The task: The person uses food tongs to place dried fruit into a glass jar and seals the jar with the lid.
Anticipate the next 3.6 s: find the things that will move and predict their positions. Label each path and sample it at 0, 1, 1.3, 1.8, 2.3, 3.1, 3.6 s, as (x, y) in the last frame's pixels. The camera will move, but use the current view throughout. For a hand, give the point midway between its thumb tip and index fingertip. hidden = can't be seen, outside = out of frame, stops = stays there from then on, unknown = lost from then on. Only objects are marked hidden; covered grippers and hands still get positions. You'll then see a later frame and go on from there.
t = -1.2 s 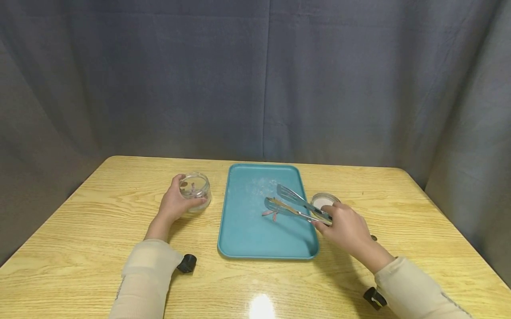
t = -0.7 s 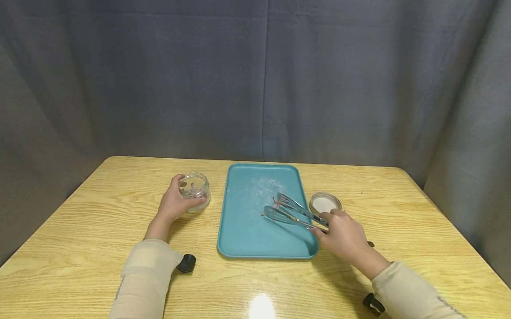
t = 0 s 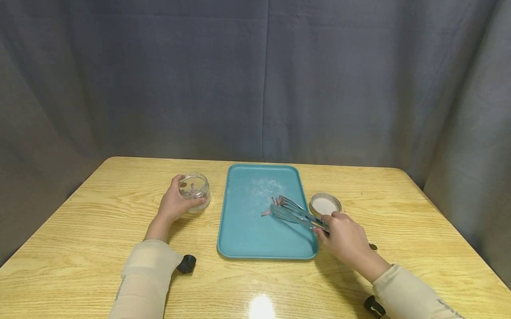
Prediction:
metal food tongs: (303, 217) (311, 215) (313, 213) (315, 194) (307, 175) (263, 158) (232, 163)
short pink dried fruit strip: (276, 202) (277, 202) (279, 203) (281, 179) (269, 156) (224, 139) (195, 146)
right hand: (315, 223) (322, 224) (325, 223) (327, 205) (318, 188) (277, 169) (251, 176)

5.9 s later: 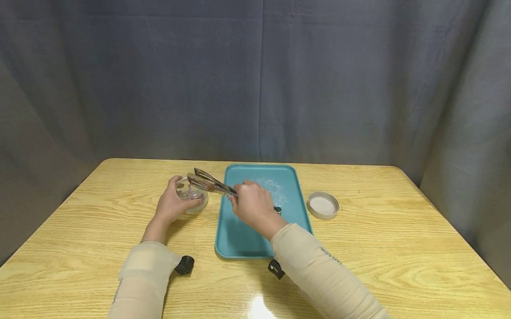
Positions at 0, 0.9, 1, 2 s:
metal food tongs: (219, 187) (216, 186) (216, 186) (251, 171)
right hand: (234, 195) (233, 192) (233, 191) (265, 179)

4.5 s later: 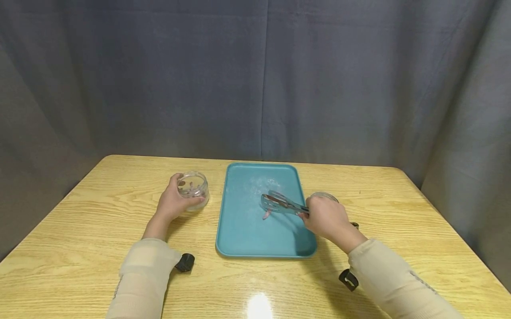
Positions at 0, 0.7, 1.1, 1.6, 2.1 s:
metal food tongs: (291, 205) (288, 204) (287, 200) (284, 181) (271, 162)
curved pink dried fruit strip: (267, 213) (265, 206) (265, 202) (262, 182) (248, 162)
right hand: (304, 213) (300, 210) (300, 206) (298, 192) (287, 174)

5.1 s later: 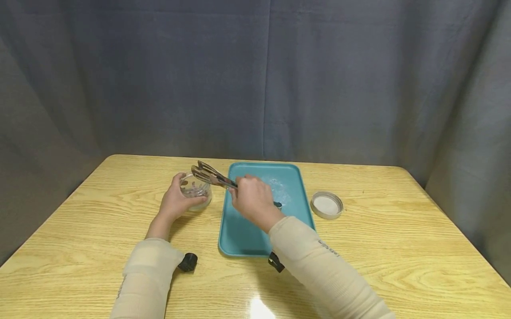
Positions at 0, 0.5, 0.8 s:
metal food tongs: (221, 179) (230, 173) (237, 167)
right hand: (236, 189) (244, 182) (252, 180)

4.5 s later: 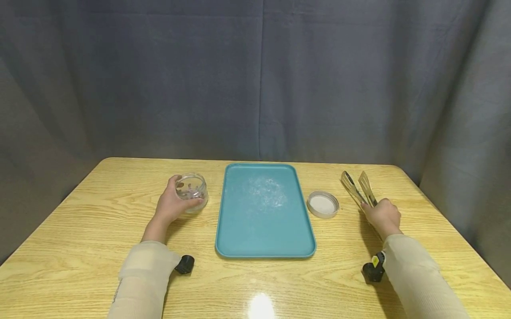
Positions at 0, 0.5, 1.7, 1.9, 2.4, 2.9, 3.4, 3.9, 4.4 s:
small glass jar: (191, 192) hidden hidden hidden (191, 192) (191, 192) (191, 192) (194, 191) (204, 181)
round metal jar lid: (323, 205) (323, 205) (323, 205) (323, 205) (320, 204) (320, 204) (321, 203) (323, 197) (322, 182)
right hand: (365, 206) (362, 208) (328, 180) (321, 183) (316, 196) (314, 198) (316, 197) (318, 190) (317, 175)

